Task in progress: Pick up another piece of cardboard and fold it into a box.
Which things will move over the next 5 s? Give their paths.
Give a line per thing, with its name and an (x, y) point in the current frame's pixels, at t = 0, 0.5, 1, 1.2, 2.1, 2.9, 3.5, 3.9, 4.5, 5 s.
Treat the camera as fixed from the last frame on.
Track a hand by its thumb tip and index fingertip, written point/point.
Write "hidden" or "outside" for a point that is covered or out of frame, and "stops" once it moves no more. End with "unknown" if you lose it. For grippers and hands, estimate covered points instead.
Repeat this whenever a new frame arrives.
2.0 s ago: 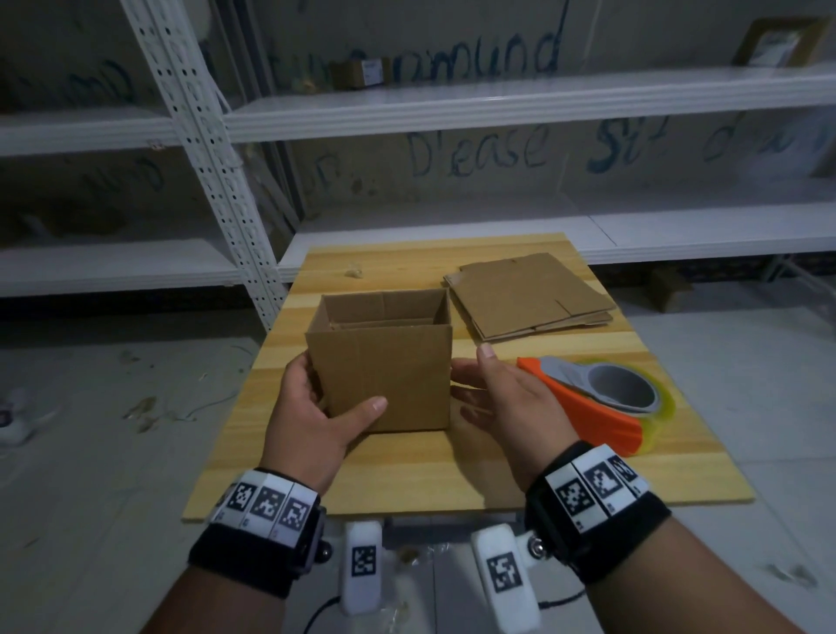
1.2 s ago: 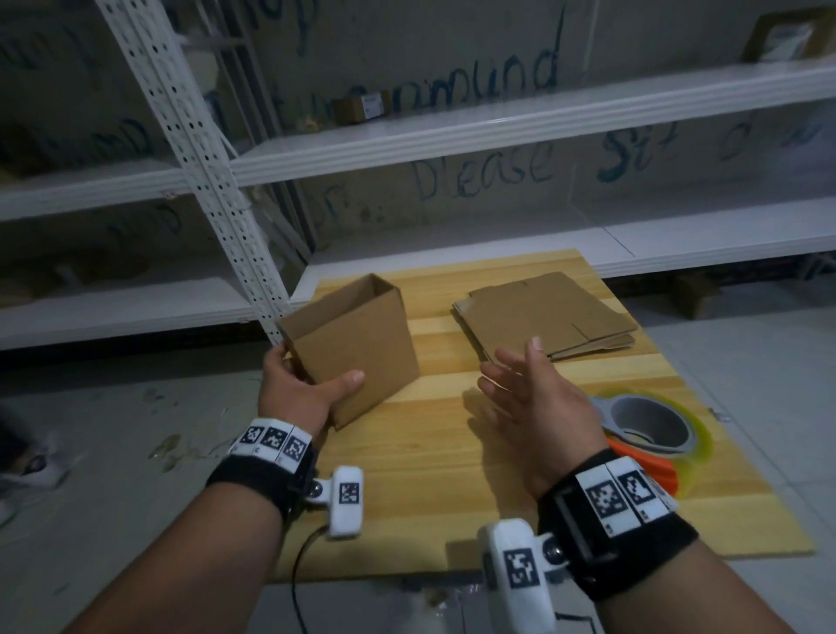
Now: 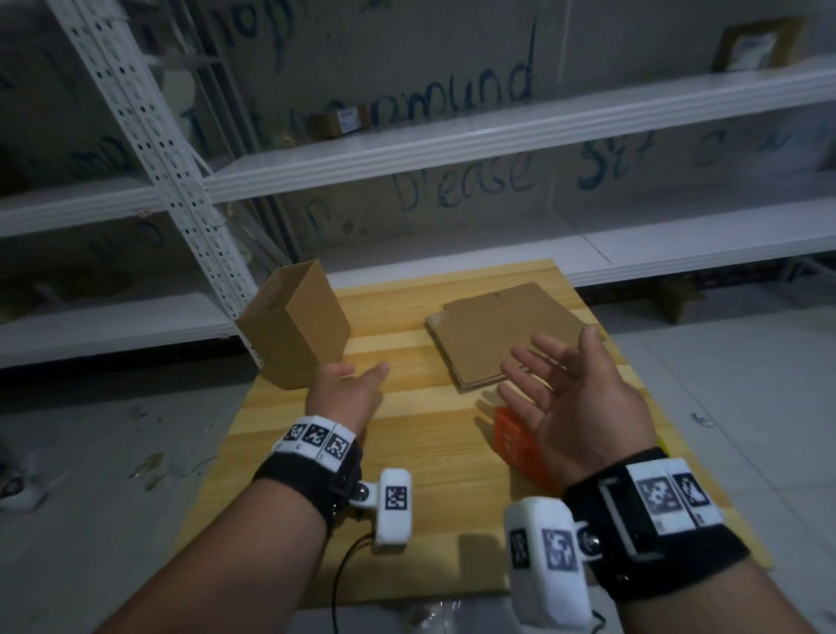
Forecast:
foldable brown cardboard box: (506, 332) (515, 331) (460, 334) (427, 345) (398, 448) (363, 463) (382, 469) (374, 451) (368, 452) (351, 465)
left hand: (386, 366)/(351, 367) (466, 362)/(454, 384) (404, 379)/(399, 379) (358, 416)/(358, 409) (328, 487)/(312, 449) (347, 515)/(285, 445) (372, 538)/(330, 441) (349, 499)/(322, 451) (310, 483)/(307, 437) (311, 482)/(277, 431)
right hand: (586, 328)/(529, 342) (677, 319)/(609, 331) (671, 329)/(609, 340) (642, 337)/(596, 349) (489, 481)/(482, 447) (414, 478)/(459, 383) (401, 515)/(475, 389) (419, 498)/(449, 400) (431, 482)/(513, 362) (422, 498)/(487, 370)

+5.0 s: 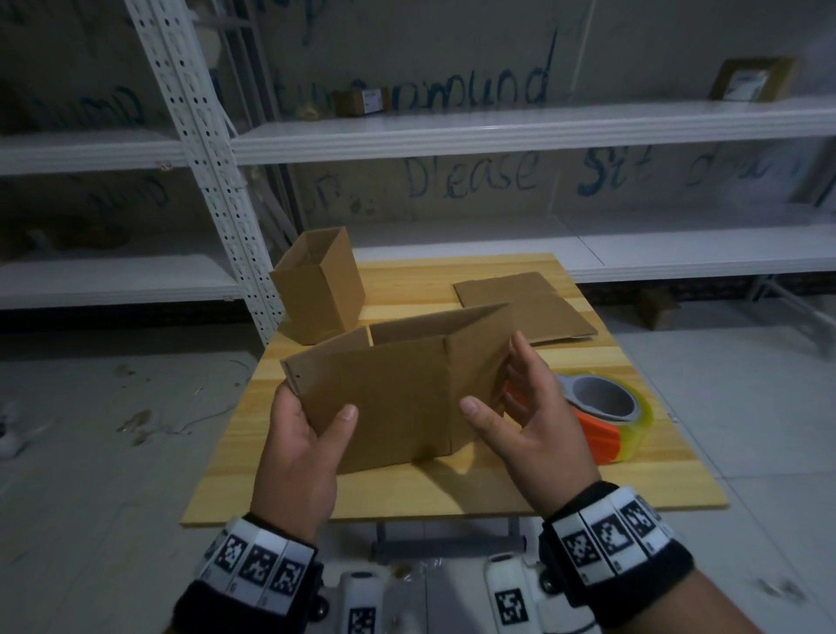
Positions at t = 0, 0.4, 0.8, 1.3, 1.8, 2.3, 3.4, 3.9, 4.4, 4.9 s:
foldable brown cardboard box: (402, 388) (418, 401) (415, 403) (416, 407) (414, 412) (415, 414) (417, 418) (417, 426) stops
left hand: (358, 407)/(329, 361) (399, 418)/(334, 339) (366, 404)/(346, 345) (368, 410)/(366, 364) (372, 395)/(380, 388) (336, 386)/(379, 400) (370, 380)/(337, 312) (363, 382)/(365, 354) (351, 377)/(358, 366) (356, 372)/(356, 365)
right hand: (470, 411)/(516, 326) (444, 414)/(474, 341) (454, 415)/(501, 330) (455, 417)/(486, 332) (454, 421)/(465, 343) (466, 401)/(451, 376) (467, 377)/(496, 317) (471, 382)/(471, 347) (480, 381)/(470, 355) (483, 370)/(472, 354)

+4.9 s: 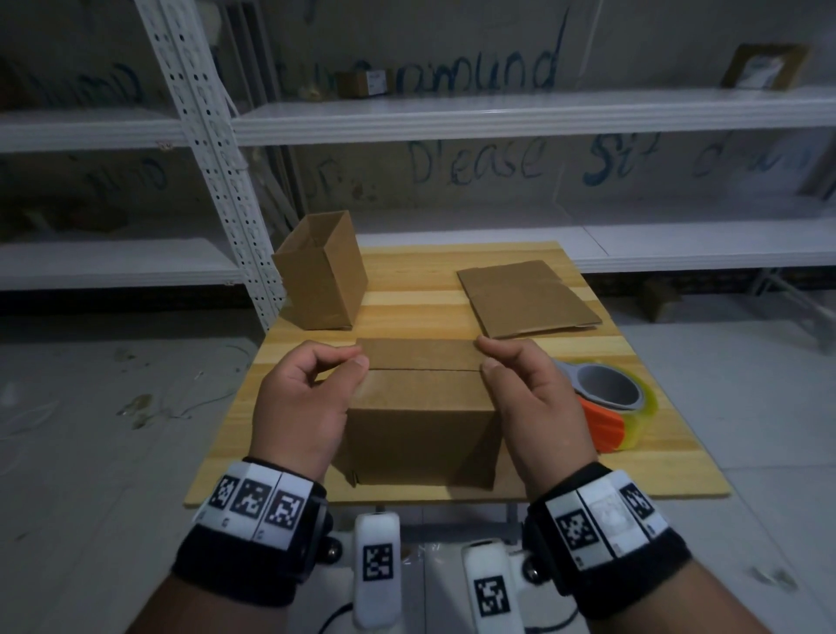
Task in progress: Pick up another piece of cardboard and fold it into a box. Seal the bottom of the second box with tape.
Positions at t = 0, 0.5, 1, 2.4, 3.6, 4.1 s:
orange tape dispenser: (605, 404) (605, 404) (605, 404) (577, 327) (505, 368) (513, 363)
left hand: (360, 355)/(360, 348) (359, 355)/(361, 351) (358, 355)/(359, 353) (367, 348)/(349, 308) (397, 339)/(410, 348) (384, 324)/(396, 332)
right hand: (489, 355)/(479, 338) (489, 357)/(477, 339) (494, 350)/(480, 332) (574, 369)/(600, 292) (528, 424)/(526, 339) (529, 424)/(530, 334)

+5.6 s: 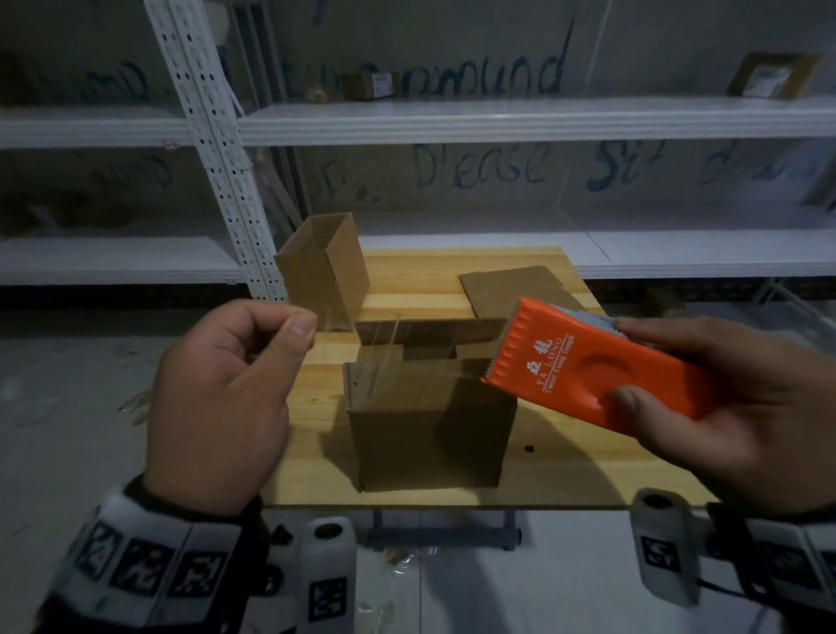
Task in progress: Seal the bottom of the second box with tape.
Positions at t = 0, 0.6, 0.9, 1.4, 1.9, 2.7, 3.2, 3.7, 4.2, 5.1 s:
orange tape dispenser: hidden hidden hidden (617, 359) (609, 361) (609, 361) (600, 366) (597, 366) (594, 376) (594, 381)

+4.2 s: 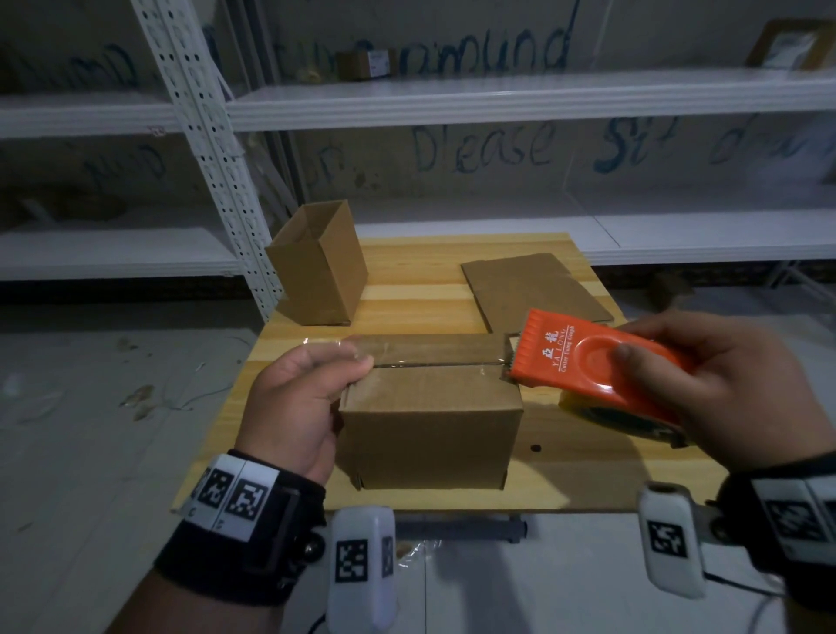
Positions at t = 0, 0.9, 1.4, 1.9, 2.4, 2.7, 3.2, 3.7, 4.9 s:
orange tape dispenser: (609, 375) (607, 380) (608, 382) (608, 382) (605, 385) (592, 391) (590, 398) (620, 406) (618, 417)
left hand: (365, 365)/(357, 350) (353, 346)/(387, 363) (346, 353)/(376, 367) (355, 376)/(366, 380) (334, 376)/(337, 361) (348, 317)/(368, 299) (430, 395)/(431, 352) (428, 396)/(432, 354) (431, 388)/(433, 354)
right hand: (612, 357)/(610, 348) (605, 360)/(609, 359) (606, 361)/(608, 364) (608, 363)/(610, 366) (608, 363)/(613, 370) (591, 359)/(600, 377) (595, 364)/(591, 373) (632, 374)/(610, 378) (583, 389)/(608, 398)

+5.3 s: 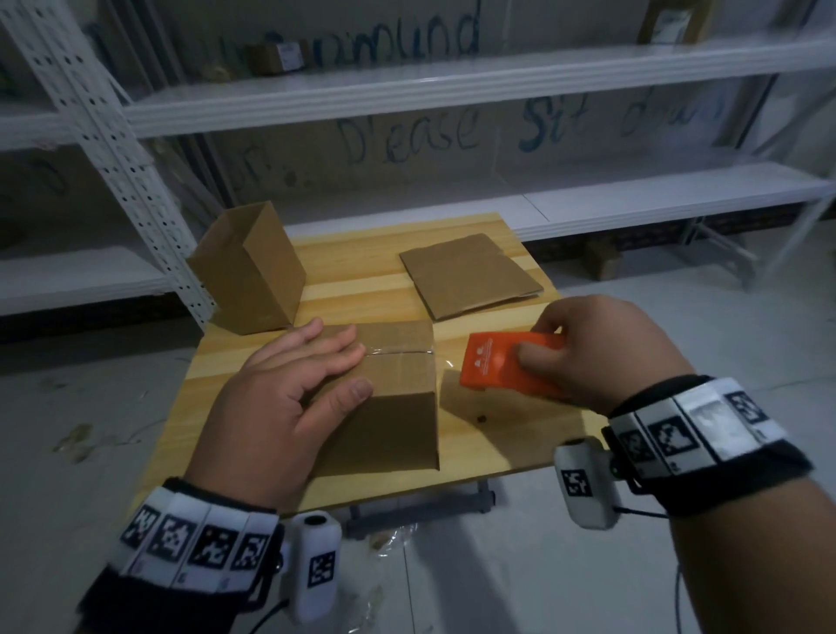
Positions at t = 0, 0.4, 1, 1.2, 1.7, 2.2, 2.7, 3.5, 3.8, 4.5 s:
foldable brown cardboard box: (366, 396) (365, 396) (368, 395) (367, 394) (370, 392) (366, 389) (373, 385) (369, 374) (367, 366) (361, 367)
left hand: (360, 383)/(366, 344) (361, 384)/(364, 344) (368, 374)/(365, 340) (368, 379)/(366, 339) (372, 375)/(368, 341) (284, 334)/(266, 292) (309, 342)/(289, 310) (278, 339)/(306, 338) (329, 405)/(276, 352) (345, 422)/(282, 332)
right hand: (516, 345)/(530, 339) (498, 370)/(518, 342) (508, 320)/(482, 265) (520, 332)/(466, 269) (468, 351)/(438, 302) (482, 334)/(438, 297) unknown

